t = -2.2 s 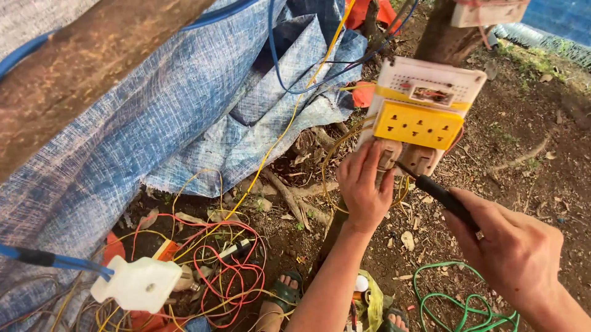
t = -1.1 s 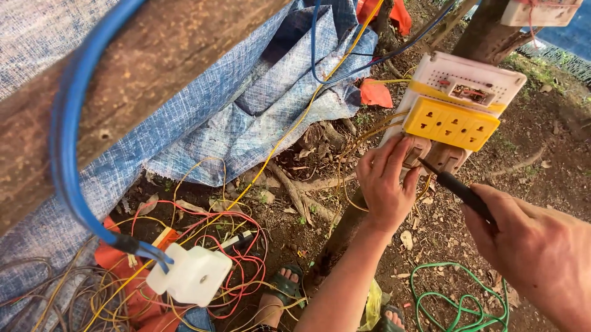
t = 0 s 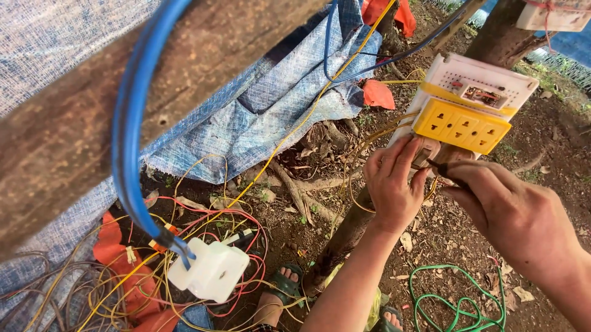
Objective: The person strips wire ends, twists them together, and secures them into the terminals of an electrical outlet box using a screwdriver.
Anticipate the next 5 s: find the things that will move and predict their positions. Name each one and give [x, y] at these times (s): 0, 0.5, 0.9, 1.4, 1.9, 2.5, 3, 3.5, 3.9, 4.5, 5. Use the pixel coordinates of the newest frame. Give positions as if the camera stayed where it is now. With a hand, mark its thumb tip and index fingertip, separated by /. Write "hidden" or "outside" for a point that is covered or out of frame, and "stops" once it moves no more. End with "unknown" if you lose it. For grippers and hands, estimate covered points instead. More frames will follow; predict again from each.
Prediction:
black-handled screwdriver: [452, 174] [464, 174] [455, 172] [456, 169] [460, 189] [470, 190] [462, 197] [462, 197] [455, 176] [464, 182] [461, 185]
left hand: [430, 164]/[418, 139] [430, 163]/[418, 138] [430, 164]/[418, 138] [433, 164]/[420, 139] [433, 166]/[421, 138] [463, 178]/[451, 162] [466, 179]/[461, 171] [454, 182]/[458, 170] [438, 171]/[450, 153] [443, 169]/[454, 151] [429, 170]/[451, 150]
right hand: [454, 193]/[461, 178] [455, 193]/[463, 170] [453, 190]/[456, 166] [469, 180]/[470, 172] [464, 210]/[467, 196] [460, 197]/[492, 192] [460, 205]/[466, 191] [469, 212]/[465, 191] [461, 185]/[466, 172] [460, 187]/[475, 176] [459, 188]/[473, 187]

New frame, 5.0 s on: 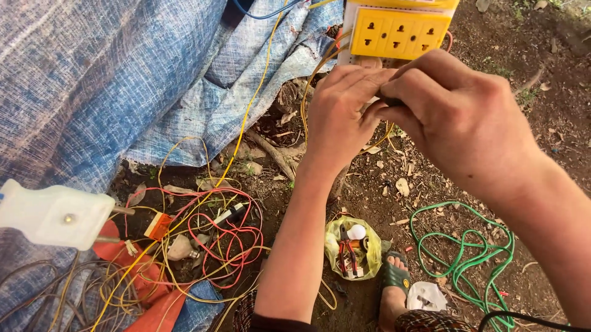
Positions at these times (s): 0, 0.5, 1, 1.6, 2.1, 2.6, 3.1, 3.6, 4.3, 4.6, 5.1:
black-handled screwdriver: [390, 98] [389, 98] [392, 96] [395, 94] [393, 92] [391, 90] [399, 79] [389, 79] [372, 82] [375, 84] [370, 86]
left hand: [380, 100]/[392, 71] [381, 98]/[392, 72] [379, 96]/[387, 81] [384, 97]/[392, 75] [380, 96]/[385, 78] [384, 93]/[392, 69] [384, 96]/[355, 48] [379, 91]/[364, 54] [382, 91]/[368, 53] stops
right hand: [390, 103]/[400, 97] [384, 104]/[405, 94] [390, 101]/[386, 90] [385, 103]/[406, 87] [396, 88]/[384, 82] [389, 97]/[403, 77] [406, 83]/[431, 71] [397, 82]/[423, 76] [390, 84]/[397, 85] [382, 94]/[399, 81] [380, 97]/[391, 80]

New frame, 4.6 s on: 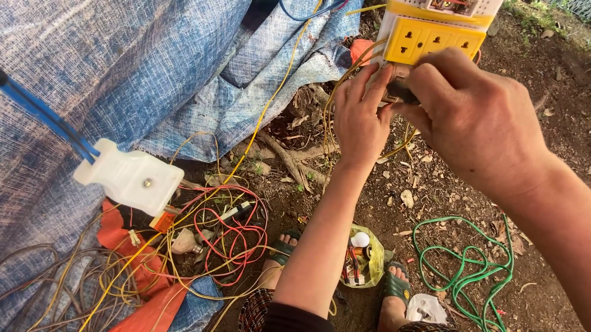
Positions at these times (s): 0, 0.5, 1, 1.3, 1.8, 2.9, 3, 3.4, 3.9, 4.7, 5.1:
black-handled screwdriver: [401, 90] [396, 92] [391, 94] [388, 95] hidden hidden hidden [443, 92] [444, 100] [437, 110] [430, 106]
left hand: [392, 102]/[389, 64] [393, 100]/[391, 64] [391, 101]/[392, 65] [384, 102]/[390, 73] [386, 104]/[391, 84] [373, 106]/[383, 83] [375, 105]/[381, 80] [410, 119]/[385, 72] [398, 107]/[387, 71] stops
right hand: [407, 101]/[425, 89] [405, 103]/[417, 88] [415, 108]/[394, 93] [384, 103]/[412, 85] [394, 106]/[389, 86] [386, 107]/[381, 86] [383, 108]/[388, 93] [448, 96]/[475, 90] [455, 103]/[480, 101] [444, 114]/[475, 111] [449, 119]/[447, 106]

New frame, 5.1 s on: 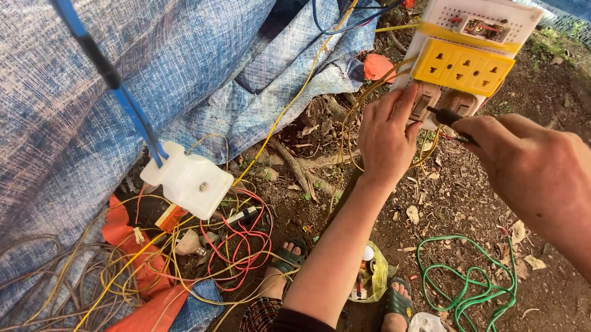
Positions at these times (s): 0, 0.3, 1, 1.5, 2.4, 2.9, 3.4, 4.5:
black-handled screwdriver: [452, 120] [456, 118] [458, 125] [459, 120] [463, 123] [460, 116] [469, 120] [413, 157]
left hand: [418, 119]/[413, 83] [421, 119]/[417, 83] [421, 119]/[417, 84] [421, 121]/[418, 84] [420, 120]/[418, 84] [421, 121]/[419, 84] [422, 121]/[418, 84] [414, 176]/[418, 181]
right hand: [472, 135]/[470, 121] [470, 127]/[479, 115] [467, 139]/[478, 135] [476, 131]/[484, 120] [474, 136]/[478, 121] [474, 128]/[485, 119] [482, 130]/[486, 119] [418, 178]/[419, 178]

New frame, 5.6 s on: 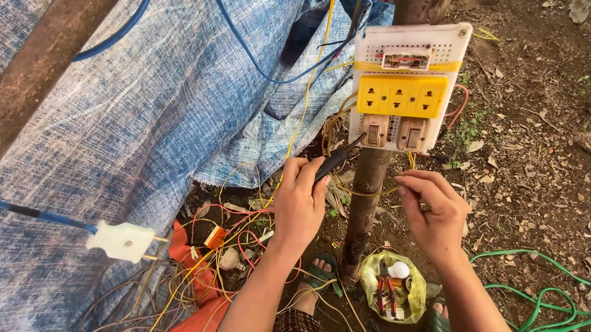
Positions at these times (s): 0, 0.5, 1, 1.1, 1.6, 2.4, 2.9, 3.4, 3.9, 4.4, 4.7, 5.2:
black-handled screwdriver: [334, 160] [331, 158] [340, 153] [339, 153] [337, 150] [341, 152] [355, 156] [331, 154] [327, 151] [331, 150] [334, 152] [363, 186]
left hand: [326, 174]/[322, 161] [322, 171]/[320, 158] [338, 159]/[340, 145] [336, 156]/[337, 139] [332, 155]/[329, 146] [339, 155]/[332, 126] [351, 167]/[363, 134] [333, 162]/[326, 154] [322, 162]/[317, 154] [319, 157]/[316, 146] [326, 164]/[326, 147] [334, 152]/[334, 143]
right hand: [404, 183]/[397, 180] [406, 183]/[400, 179] [407, 182]/[402, 180] [408, 182]/[402, 179] [410, 182]/[403, 179] [414, 181]/[407, 177] [360, 144]/[335, 152] [353, 138]/[335, 143] [350, 142]/[333, 142] [353, 142]/[337, 137] [358, 143]/[343, 141] [383, 168]/[363, 160]

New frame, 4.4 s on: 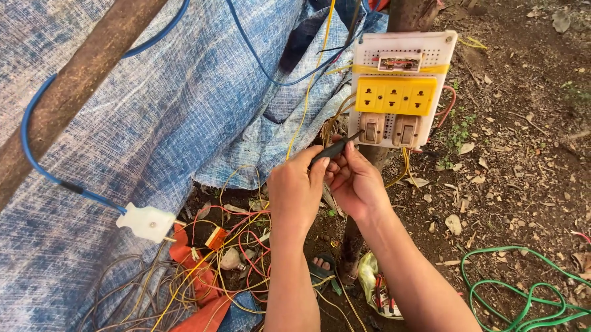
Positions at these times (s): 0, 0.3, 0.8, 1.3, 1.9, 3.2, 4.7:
black-handled screwdriver: [332, 150] [335, 152] [364, 186] [444, 197] [431, 156] [419, 147] [440, 149]
left hand: [322, 157]/[319, 146] [329, 164]/[329, 147] [337, 151]/[336, 144] [399, 149]/[373, 122] [409, 145]/[377, 117] [411, 141]/[387, 115] [413, 145]/[395, 116]
right hand: [353, 143]/[337, 139] [359, 145]/[343, 143] [383, 168]/[364, 161] [444, 205]/[441, 168] [443, 166]/[441, 152] [427, 160]/[428, 148] [451, 179]/[467, 142]

